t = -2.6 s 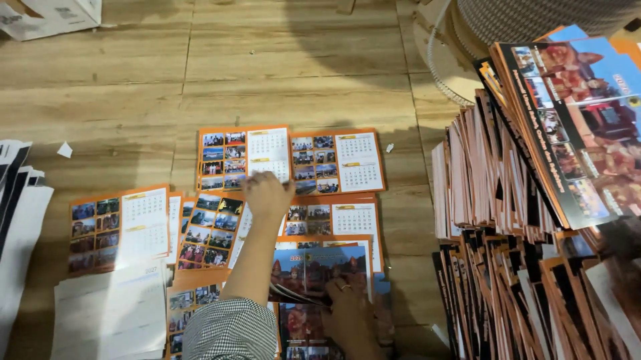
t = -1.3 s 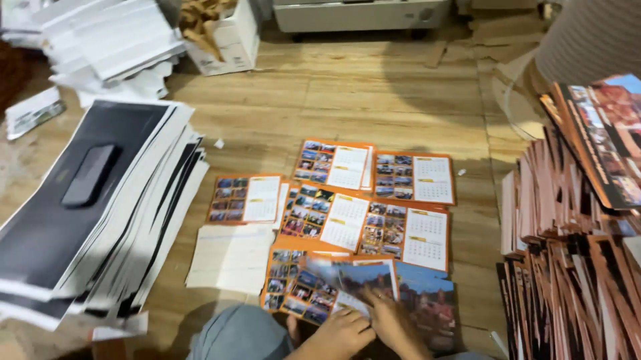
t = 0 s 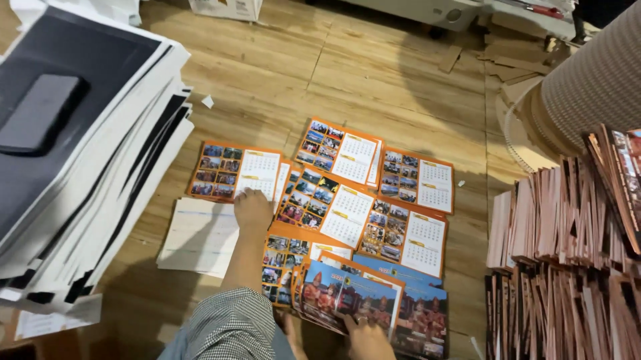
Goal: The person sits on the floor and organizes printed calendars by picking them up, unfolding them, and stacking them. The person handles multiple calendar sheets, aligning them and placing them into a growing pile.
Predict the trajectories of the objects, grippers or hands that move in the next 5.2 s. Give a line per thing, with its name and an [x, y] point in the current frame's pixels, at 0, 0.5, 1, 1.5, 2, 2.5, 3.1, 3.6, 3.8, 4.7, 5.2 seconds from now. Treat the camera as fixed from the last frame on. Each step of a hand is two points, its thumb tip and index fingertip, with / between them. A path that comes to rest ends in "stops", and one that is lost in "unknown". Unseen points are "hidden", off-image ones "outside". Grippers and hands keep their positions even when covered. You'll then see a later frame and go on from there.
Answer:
calendar set with blue photo cover: [349, 300] [347, 299] [347, 294] [338, 296] [348, 292] [351, 293] [355, 293] [419, 278] [372, 277] [342, 315] [373, 304]
white year planner sheet: [200, 236] [200, 236] [200, 236] [200, 236] [200, 236] [213, 236] [212, 233] [332, 294] [331, 294] hidden hidden
orange calendar page: [234, 173] [237, 173] [265, 159] [300, 289] hidden hidden hidden hidden hidden hidden hidden
left hand: [268, 203]/[255, 195] [273, 205]/[269, 205] [269, 194]/[266, 190] [334, 336]/[344, 330] [327, 315]/[332, 306] [257, 276]/[242, 249] [241, 261]/[237, 260] [369, 347]/[371, 328] [330, 299]/[325, 286] [312, 299]/[290, 271] [317, 301]/[311, 289]
right hand: [356, 341]/[340, 313] [356, 345]/[345, 317] [353, 329]/[354, 328] [356, 318]/[348, 306] [340, 333]/[349, 310] [349, 330]/[357, 317] [354, 326]/[358, 324] [414, 324]/[416, 318] [385, 332]/[385, 305] [356, 346]/[382, 308] [412, 323]/[426, 311]

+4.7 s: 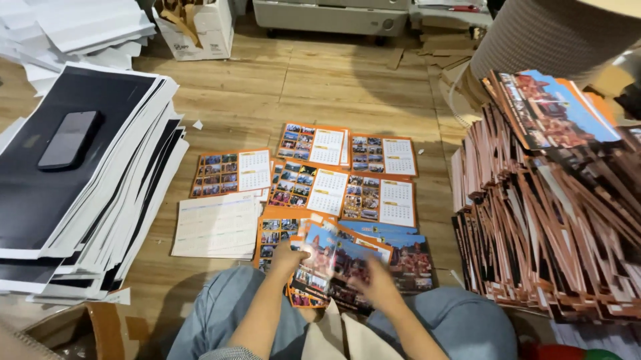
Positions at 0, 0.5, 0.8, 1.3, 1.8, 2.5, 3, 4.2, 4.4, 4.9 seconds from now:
calendar set with blue photo cover: [339, 266] [360, 247] [342, 258] [338, 253] [514, 107] [552, 111] stops
calendar set with blue photo cover: hidden hidden hidden hidden [392, 258] [392, 258] [392, 258] [380, 253] [413, 206] [456, 196]
left hand: [310, 252]/[290, 239] [311, 244]/[305, 238] [315, 248]/[312, 232] [320, 248]/[313, 227] [313, 245]/[307, 234] [313, 244]/[309, 241] [313, 245]/[309, 243] [351, 249]/[356, 240] [350, 234]/[348, 218] [341, 217]/[337, 199]
right hand: [352, 282]/[368, 250] [393, 253]/[403, 243] [376, 260]/[381, 253] [381, 254]/[384, 245] [536, 141]/[546, 135] [545, 128]/[543, 127] [550, 140]/[539, 138] [391, 262]/[383, 249] [425, 232]/[428, 244] [449, 205]/[458, 196]

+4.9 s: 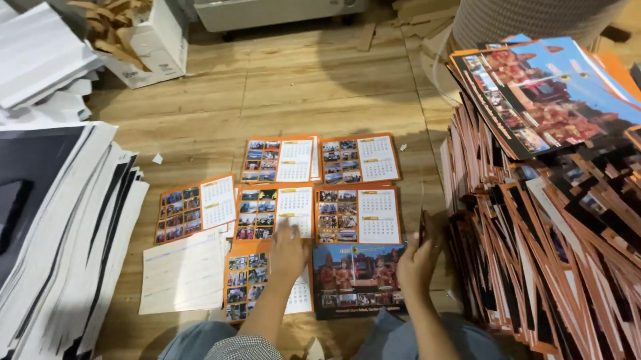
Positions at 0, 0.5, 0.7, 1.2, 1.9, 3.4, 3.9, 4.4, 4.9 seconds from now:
calendar set with blue photo cover: [423, 220] [394, 199] [379, 204] [381, 227] [374, 230] [338, 253] [342, 247] [370, 211] [324, 271]
orange calendar page: [262, 285] [262, 285] [262, 285] [262, 285] [262, 285] [267, 281] [266, 280] [261, 280] [288, 272]
left hand: [307, 246]/[302, 225] [331, 250]/[335, 243] [344, 244]/[346, 244] [352, 192]/[353, 186] [327, 186]/[333, 184] [282, 307]/[282, 276] [271, 299]/[270, 301] [244, 280]/[245, 267] [307, 301]/[305, 300]
right hand: [415, 231]/[427, 218] [392, 234]/[398, 211] [382, 240]/[381, 213] [374, 253]/[367, 238] [370, 257]/[361, 240] [348, 273]/[345, 264] [354, 268]/[354, 262] [376, 250]/[380, 257] [341, 293]/[323, 276]

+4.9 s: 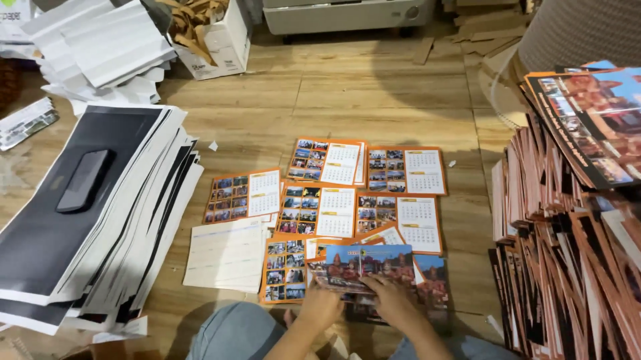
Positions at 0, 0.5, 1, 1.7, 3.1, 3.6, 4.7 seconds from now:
calendar set with blue photo cover: [363, 272] [369, 272] [369, 268] [423, 223] [371, 255] [386, 236] [367, 278]
orange calendar page: [324, 161] [324, 161] [324, 161] [324, 161] [312, 154] [319, 139] [321, 274]
left hand: [342, 299]/[339, 298] [329, 232]/[327, 218] [332, 235]/[327, 220] [310, 221]/[313, 228] [319, 188]/[318, 187] [316, 162]/[311, 154] [329, 288]/[325, 288]
right hand: [377, 296]/[361, 277] [389, 301]/[362, 282] [383, 297]/[367, 279] [416, 254]/[412, 269] [380, 284]/[370, 266] [398, 263]/[402, 249] [361, 313]/[365, 292]

